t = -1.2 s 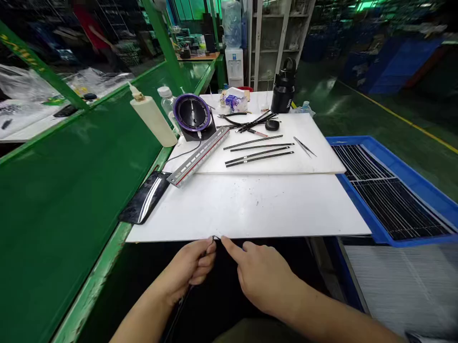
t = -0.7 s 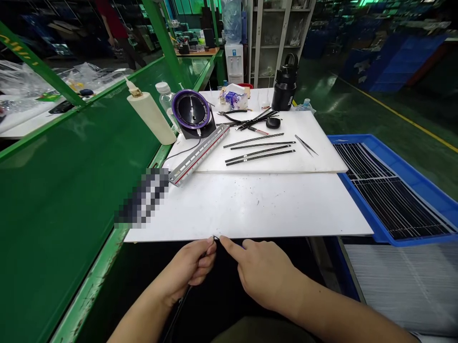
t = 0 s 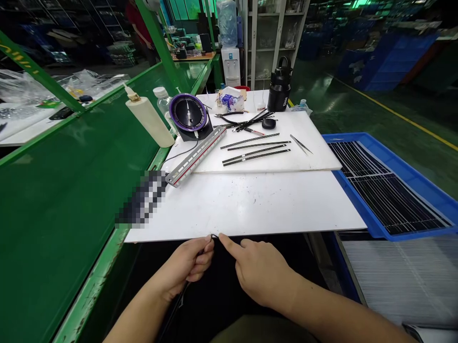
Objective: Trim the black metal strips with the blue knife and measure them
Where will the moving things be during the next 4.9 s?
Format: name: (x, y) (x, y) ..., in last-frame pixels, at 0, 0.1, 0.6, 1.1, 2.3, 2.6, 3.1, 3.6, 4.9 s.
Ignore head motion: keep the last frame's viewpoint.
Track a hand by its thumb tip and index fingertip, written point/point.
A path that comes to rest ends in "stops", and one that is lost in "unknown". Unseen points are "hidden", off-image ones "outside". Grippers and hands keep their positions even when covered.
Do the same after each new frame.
black metal strip: (185, 289) (185, 288) (187, 290) (187, 289) (187, 292) (187, 292) (195, 273) (186, 291) (186, 289)

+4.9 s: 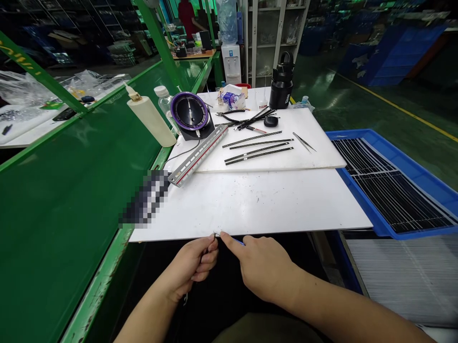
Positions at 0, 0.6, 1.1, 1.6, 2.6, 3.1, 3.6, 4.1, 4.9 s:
black metal strip: (190, 289) (191, 279) (179, 322) (209, 286) hidden hidden (185, 226) (137, 273) (143, 236)
blue utility knife: (242, 244) (241, 238) (258, 222) (250, 255) (246, 266) (272, 208) (281, 186) (268, 213) (238, 248)
left hand: (216, 236)/(210, 251) (209, 242)/(214, 259) (187, 276)/(202, 337) (217, 259)/(217, 287) unknown
right hand: (248, 261)/(223, 234) (248, 250)/(233, 221) (257, 228)/(250, 232) (243, 273)/(228, 245) (230, 293)/(232, 208) unknown

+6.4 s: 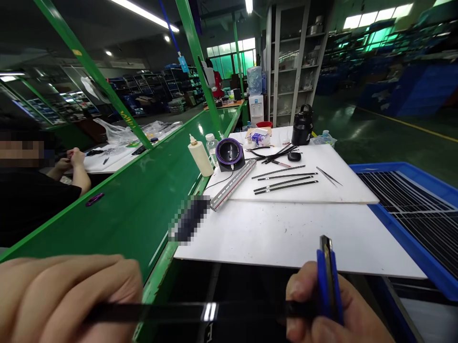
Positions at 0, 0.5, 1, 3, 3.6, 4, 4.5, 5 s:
black metal strip: hidden hidden (204, 270) (223, 240) (240, 233) (279, 209) (273, 216) (247, 224)
silver ruler with red stripe: (233, 184) (233, 184) (233, 184) (233, 184) (233, 184) (233, 184) (229, 183) (206, 207)

